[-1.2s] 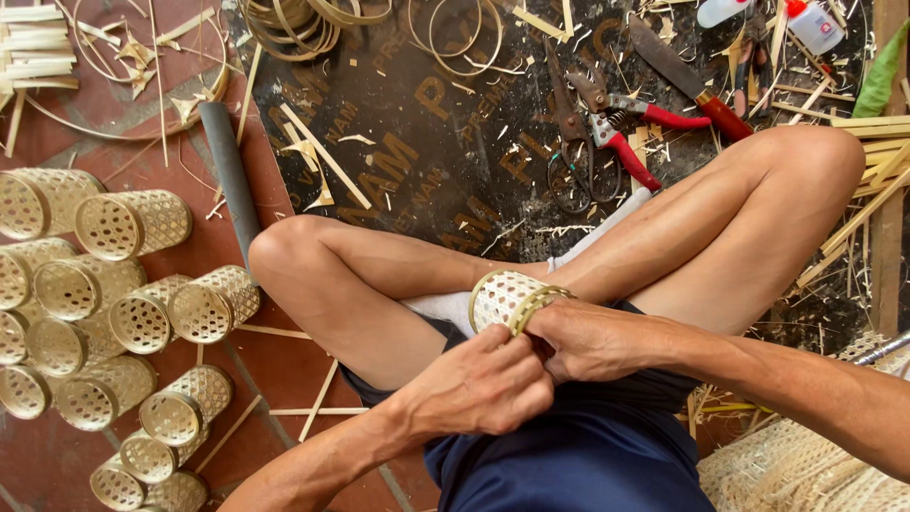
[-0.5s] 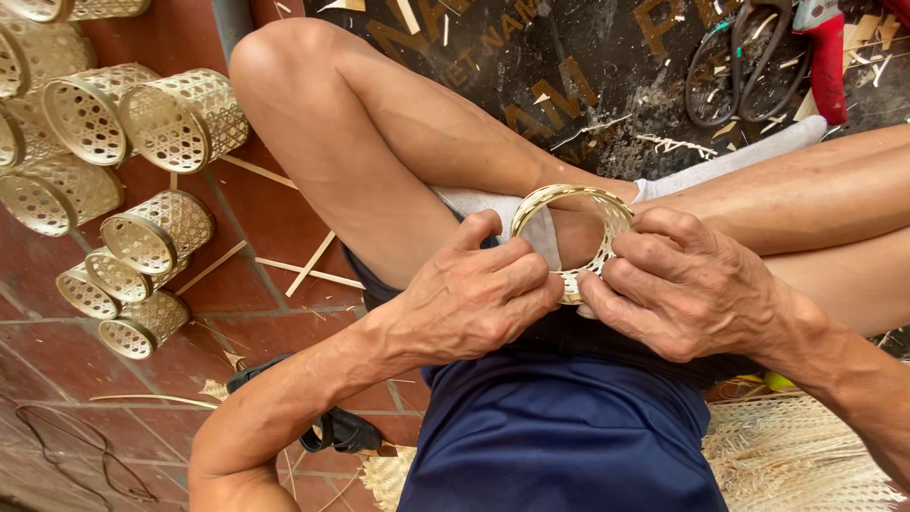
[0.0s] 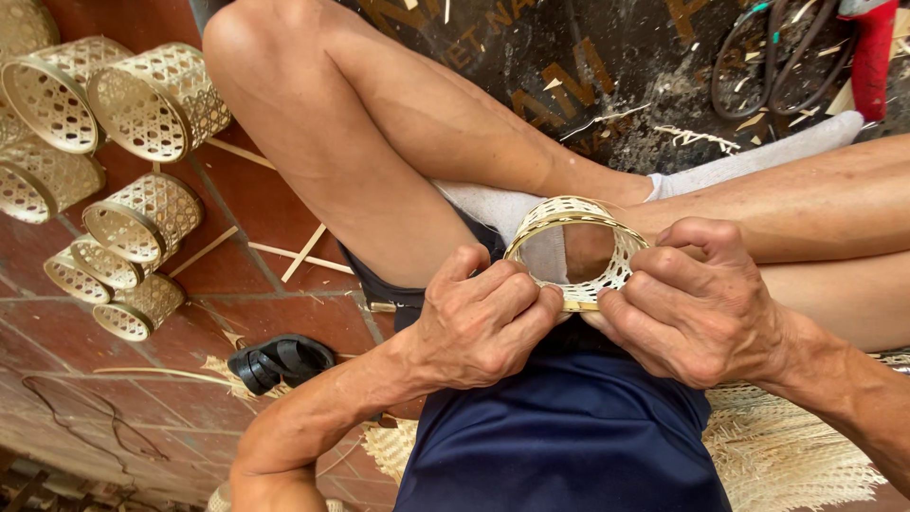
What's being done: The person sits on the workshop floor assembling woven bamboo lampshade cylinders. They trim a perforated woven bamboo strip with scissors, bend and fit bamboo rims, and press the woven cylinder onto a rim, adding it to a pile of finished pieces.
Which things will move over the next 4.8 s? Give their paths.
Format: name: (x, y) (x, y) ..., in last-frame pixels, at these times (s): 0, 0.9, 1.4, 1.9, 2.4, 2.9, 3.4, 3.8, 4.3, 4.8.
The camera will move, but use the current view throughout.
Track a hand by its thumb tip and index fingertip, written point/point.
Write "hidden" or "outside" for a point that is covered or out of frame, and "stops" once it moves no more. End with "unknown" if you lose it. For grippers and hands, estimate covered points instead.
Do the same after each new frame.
woven bamboo cylinder with rims: (574, 253) (567, 265) (582, 261) (584, 253) (583, 251) (587, 245) (602, 276) (607, 275) (610, 271) (600, 245)
left hand: (547, 313)/(552, 292) (551, 339)/(560, 314) (567, 335)/(578, 300) (566, 321)/(573, 293) (563, 316)/(569, 291) (555, 310)/(566, 286) (577, 375)/(577, 367) (561, 330)/(584, 302) (607, 307)/(610, 283) (623, 283)/(559, 189)
right hand: (606, 308)/(611, 300) (622, 334)/(618, 326) (632, 341)/(602, 307) (645, 321)/(608, 287) (630, 308)/(604, 269) (634, 311)/(599, 274) (596, 363)/(600, 342) (586, 374)/(575, 332) (582, 361)/(579, 337) (619, 312)/(628, 286)

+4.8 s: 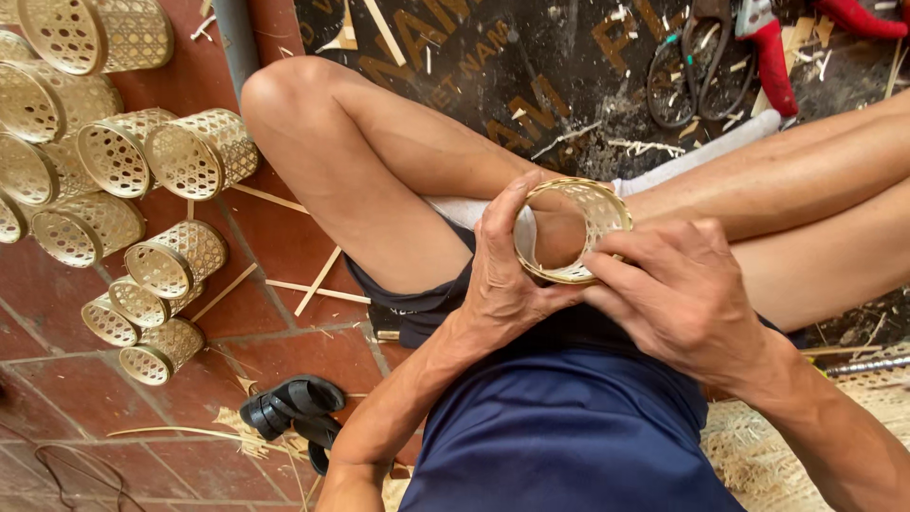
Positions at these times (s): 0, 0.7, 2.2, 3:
woven bamboo cylinder with rims: (572, 230) (606, 233) (577, 204) (543, 216)
left hand: (602, 270)/(525, 178) (561, 251)/(579, 192) (572, 226)/(589, 194) (508, 200)/(524, 163)
right hand: (598, 292)/(600, 262) (577, 294)/(594, 291) (633, 208)/(646, 217) (573, 186)/(576, 168)

